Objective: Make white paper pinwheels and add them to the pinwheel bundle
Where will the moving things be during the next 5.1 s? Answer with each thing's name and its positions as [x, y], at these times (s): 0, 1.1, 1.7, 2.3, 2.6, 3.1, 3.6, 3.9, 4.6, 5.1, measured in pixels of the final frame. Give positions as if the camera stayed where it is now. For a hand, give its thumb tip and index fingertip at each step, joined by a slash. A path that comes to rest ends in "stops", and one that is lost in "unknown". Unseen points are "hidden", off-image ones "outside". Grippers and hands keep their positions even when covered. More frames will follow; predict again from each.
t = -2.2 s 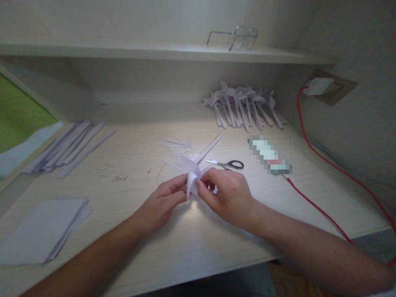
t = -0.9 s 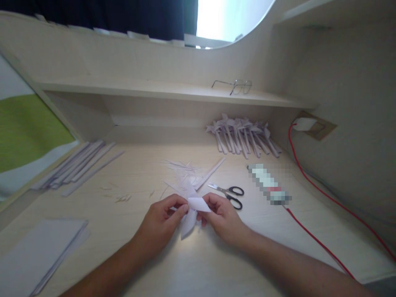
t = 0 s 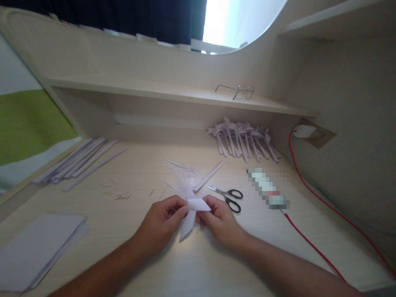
white paper pinwheel head: [191, 208] [193, 210] [194, 210] [188, 200] [196, 251] [185, 231] [191, 229] [195, 244] [202, 246] [202, 242]
left hand: [190, 209]/[191, 216] [188, 213]/[192, 214] [189, 214]/[194, 214] [185, 203]/[192, 205] [198, 261]/[206, 243] [185, 233]/[186, 235] [186, 236]/[187, 239] [187, 251]/[188, 255] [194, 250]/[194, 258] [196, 242]/[196, 246]
right hand: [196, 210]/[197, 215] [197, 209]/[203, 219] [196, 211]/[201, 219] [212, 190]/[207, 198] [200, 249]/[195, 240] [195, 235]/[194, 236] [194, 228]/[196, 235] [194, 246]/[198, 250] [197, 250]/[192, 249] [195, 247]/[192, 240]

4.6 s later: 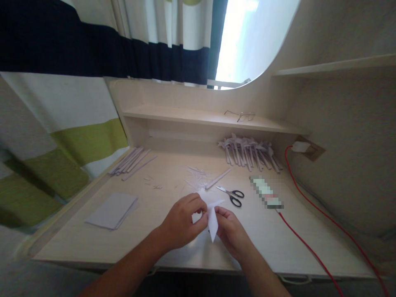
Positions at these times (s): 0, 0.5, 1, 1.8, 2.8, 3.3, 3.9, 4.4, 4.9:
white paper pinwheel head: [211, 212] [211, 211] [210, 213] [211, 187] [220, 182] [221, 183] [215, 184] [222, 172] [223, 181]
rolled white paper stick: hidden hidden hidden hidden hidden hidden hidden [194, 168] [202, 182]
left hand: [206, 213]/[206, 217] [208, 209]/[207, 212] [207, 213]/[206, 214] [206, 184]/[207, 184] [215, 182]/[215, 182] [161, 148]/[157, 144] unknown
right hand: [208, 212]/[205, 215] [207, 212]/[205, 211] [207, 215]/[205, 213] [208, 189]/[207, 185] [220, 181]/[215, 181] [221, 182]/[215, 182] [216, 183]/[211, 183] [224, 173]/[222, 175] [226, 180]/[224, 182]

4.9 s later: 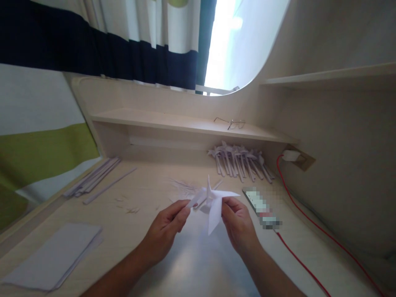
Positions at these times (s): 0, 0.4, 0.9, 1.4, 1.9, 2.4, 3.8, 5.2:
white paper pinwheel head: [214, 203] [216, 212] [216, 217] [215, 216] [215, 213] [214, 212] [206, 242] [206, 242]
rolled white paper stick: [187, 207] [186, 217] [185, 220] [189, 220] [189, 221] [191, 216] [190, 237] [189, 237]
left hand: [189, 208]/[196, 209] [192, 217]/[201, 213] [187, 220]/[198, 218] [188, 217]/[193, 230] [186, 215]/[193, 228] [189, 216]/[194, 221] [189, 241]/[193, 232] [185, 239]/[191, 233]
right hand: [217, 203]/[215, 205] [218, 209]/[216, 212] [216, 214]/[216, 218] [218, 217]/[216, 221] [216, 214]/[216, 216] [219, 212]/[215, 216] [211, 244]/[211, 238] [213, 243]/[210, 239]

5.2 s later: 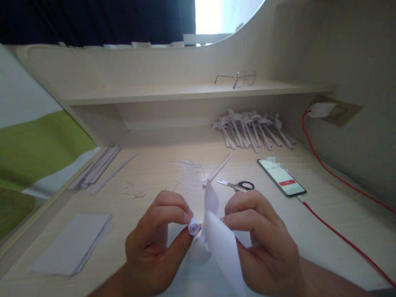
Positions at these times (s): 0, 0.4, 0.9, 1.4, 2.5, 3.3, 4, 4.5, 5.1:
white paper pinwheel head: [216, 231] [216, 231] [218, 231] [218, 230] [217, 235] [216, 235] [219, 230] [219, 227] [223, 201]
rolled white paper stick: [194, 226] [196, 220] [195, 215] [194, 215] [198, 213] [192, 211] [188, 209] [176, 212] [177, 221]
left hand: [190, 227]/[193, 224] [194, 228]/[199, 221] [191, 225]/[199, 219] [189, 225]/[196, 221] [189, 229]/[200, 223] [186, 226]/[195, 222] [184, 223]/[195, 214] [181, 212]/[185, 199] [179, 197]/[182, 188]
right hand: [226, 230]/[221, 228] [223, 230]/[221, 228] [225, 231]/[222, 231] [226, 231]/[224, 233] [225, 234]/[223, 237] [225, 234]/[223, 238] [230, 232]/[226, 236] [227, 229]/[225, 232] [226, 205]/[230, 213]

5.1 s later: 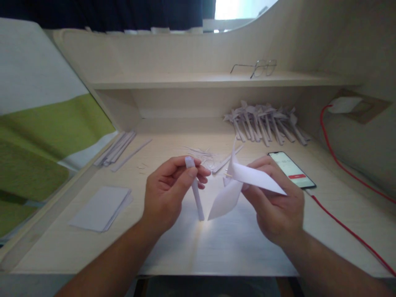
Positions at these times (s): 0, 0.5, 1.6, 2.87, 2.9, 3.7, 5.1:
white paper pinwheel head: [238, 176] [234, 179] [238, 201] [243, 207] [243, 208] [236, 196] hidden
rolled white paper stick: hidden hidden [199, 198] [202, 194] [203, 194] [214, 189] [218, 203]
left hand: [198, 170]/[200, 162] [211, 181]/[199, 174] [214, 203]/[205, 206] [216, 212]/[224, 203] [216, 212]/[226, 203] [215, 197]/[226, 195] [215, 208]/[229, 198]
right hand: [240, 180]/[244, 186] [240, 177]/[242, 183] [241, 207]/[241, 211] [245, 211]/[249, 213] [245, 212]/[249, 215] [235, 205]/[240, 207] [243, 210]/[242, 208]

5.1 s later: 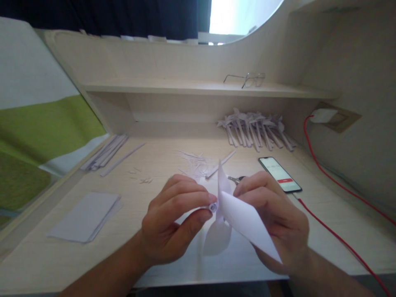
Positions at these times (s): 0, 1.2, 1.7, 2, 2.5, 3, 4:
white paper pinwheel head: hidden hidden [180, 149] [231, 121] [283, 109] [281, 114] [277, 119]
rolled white paper stick: [212, 206] hidden [234, 206] [254, 156] [286, 130] [286, 132] [288, 140]
left hand: [209, 212]/[222, 202] [183, 178]/[183, 167] [179, 154]/[182, 153] [203, 173]/[203, 170] [203, 176]/[203, 173] [202, 177]/[204, 172] [102, 224]/[95, 220]
right hand: [235, 213]/[234, 212] [223, 193]/[218, 180] [223, 203]/[222, 213] [254, 172]/[253, 184] [276, 140]/[281, 139] [279, 139]/[285, 138] [191, 213]/[189, 206]

